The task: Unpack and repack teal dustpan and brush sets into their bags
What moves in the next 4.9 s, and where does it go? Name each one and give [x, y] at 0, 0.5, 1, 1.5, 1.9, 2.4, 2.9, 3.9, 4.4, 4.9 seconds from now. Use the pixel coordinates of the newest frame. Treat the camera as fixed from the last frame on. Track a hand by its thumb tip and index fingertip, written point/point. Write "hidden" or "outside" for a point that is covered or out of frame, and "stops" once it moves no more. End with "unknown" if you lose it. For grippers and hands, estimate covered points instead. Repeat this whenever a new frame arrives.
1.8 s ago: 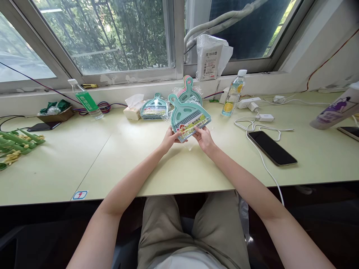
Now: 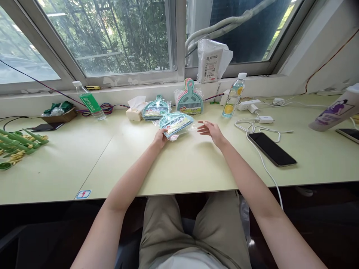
bagged teal dustpan and brush set: [176, 123] [182, 126] [187, 126] [188, 125] [188, 126] [188, 126] [189, 126] [191, 122] [189, 122] [187, 124]
left hand: [168, 130]/[168, 126] [173, 132]/[174, 130] [179, 135]/[182, 131] [181, 137]/[183, 132] [182, 137]/[182, 131] [183, 138]/[184, 131] [182, 138]/[182, 129] [184, 132]/[184, 132] [180, 131]/[176, 124] [178, 132]/[173, 129]
right hand: [204, 123]/[198, 123] [200, 125]/[196, 124] [202, 123]/[201, 125] [202, 123]/[205, 126] [204, 125]/[205, 128] [203, 126]/[203, 126] [200, 128]/[200, 127] [204, 126]/[204, 123] [201, 126]/[202, 124] [194, 131]/[201, 125]

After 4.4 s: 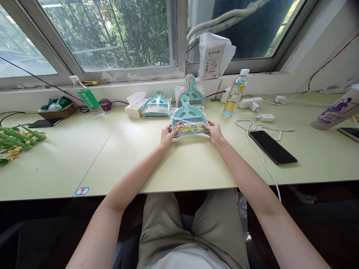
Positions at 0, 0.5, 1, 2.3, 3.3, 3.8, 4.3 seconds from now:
bagged teal dustpan and brush set: [189, 120] [187, 121] [187, 121] [187, 120] [195, 110] [189, 101] [190, 100]
right hand: [201, 124]/[202, 121] [194, 129]/[201, 123] [195, 129]/[201, 124] [197, 127]/[198, 121] [208, 120]/[210, 114] [200, 110]/[201, 106] [200, 108]/[202, 107]

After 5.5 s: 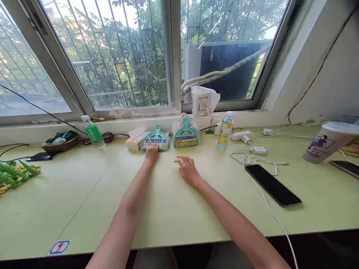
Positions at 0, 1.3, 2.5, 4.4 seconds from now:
teal dustpan: [155, 139] [173, 168] [169, 158] [180, 156]
small teal hand brush: [156, 137] [172, 165] [166, 156] [177, 154]
colourful paper label card: [155, 145] [178, 176] [174, 165] [187, 159]
clear plastic bag: [155, 140] [174, 170] [168, 160] [140, 165]
left hand: [156, 148]/[159, 145] [165, 166]/[165, 163] [158, 162]/[157, 157] [132, 161]/[119, 152]
right hand: [182, 167]/[175, 163] [190, 156]/[186, 155] [179, 162]/[180, 164] [191, 156]/[193, 152]

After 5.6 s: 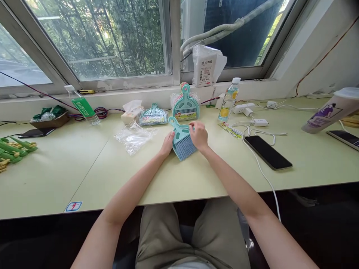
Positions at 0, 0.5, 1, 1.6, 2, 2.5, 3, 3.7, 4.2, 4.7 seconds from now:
teal dustpan: [184, 140] [188, 145] [174, 136] [175, 142] [182, 140] [193, 146] [193, 146] [193, 145] [188, 143] [183, 138]
small teal hand brush: [182, 137] [184, 139] [208, 128] [208, 140] [202, 133] [190, 145] [191, 147] [191, 145] [186, 140] [181, 135]
left hand: [174, 131]/[179, 134] [178, 132]/[183, 134] [161, 129]/[165, 129] [162, 134]/[158, 140] [168, 137]/[165, 145] [177, 142]/[176, 145] [173, 141]/[178, 140] [173, 143]/[177, 144] [182, 136]/[179, 129] [178, 138]/[176, 133]
right hand: [193, 126]/[190, 127] [189, 128]/[187, 134] [212, 118]/[207, 124] [204, 134]/[208, 134] [200, 129]/[202, 128] [186, 140]/[187, 138] [184, 142]/[185, 140] [183, 143]/[184, 141] [183, 131]/[185, 133] [216, 129]/[221, 125]

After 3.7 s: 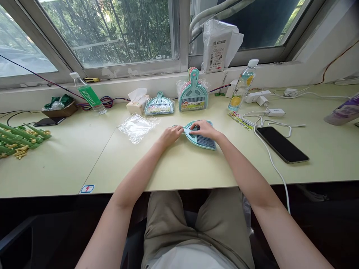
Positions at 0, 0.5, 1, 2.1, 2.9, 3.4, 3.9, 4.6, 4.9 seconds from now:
teal dustpan: [200, 134] [195, 133] [189, 127] [184, 125] [183, 124] [182, 121] stops
small teal hand brush: [197, 135] [192, 129] [187, 124] [183, 123] [182, 121] [179, 118] stops
colourful paper label card: [241, 121] [241, 121] [243, 121] [220, 119] [202, 112] [197, 121] [193, 120] stops
left hand: [179, 133]/[183, 134] [188, 125]/[185, 118] [184, 127]/[182, 122] [179, 125]/[175, 121] [178, 123]/[174, 119] [177, 126]/[174, 119] [178, 124]/[173, 115] stops
right hand: [190, 133]/[190, 131] [189, 120]/[192, 123] [224, 119]/[230, 114] [206, 122]/[208, 120] [197, 111]/[195, 106] [178, 129]/[174, 120] [188, 121]/[193, 113] [188, 124]/[191, 119] [189, 125]/[191, 119]

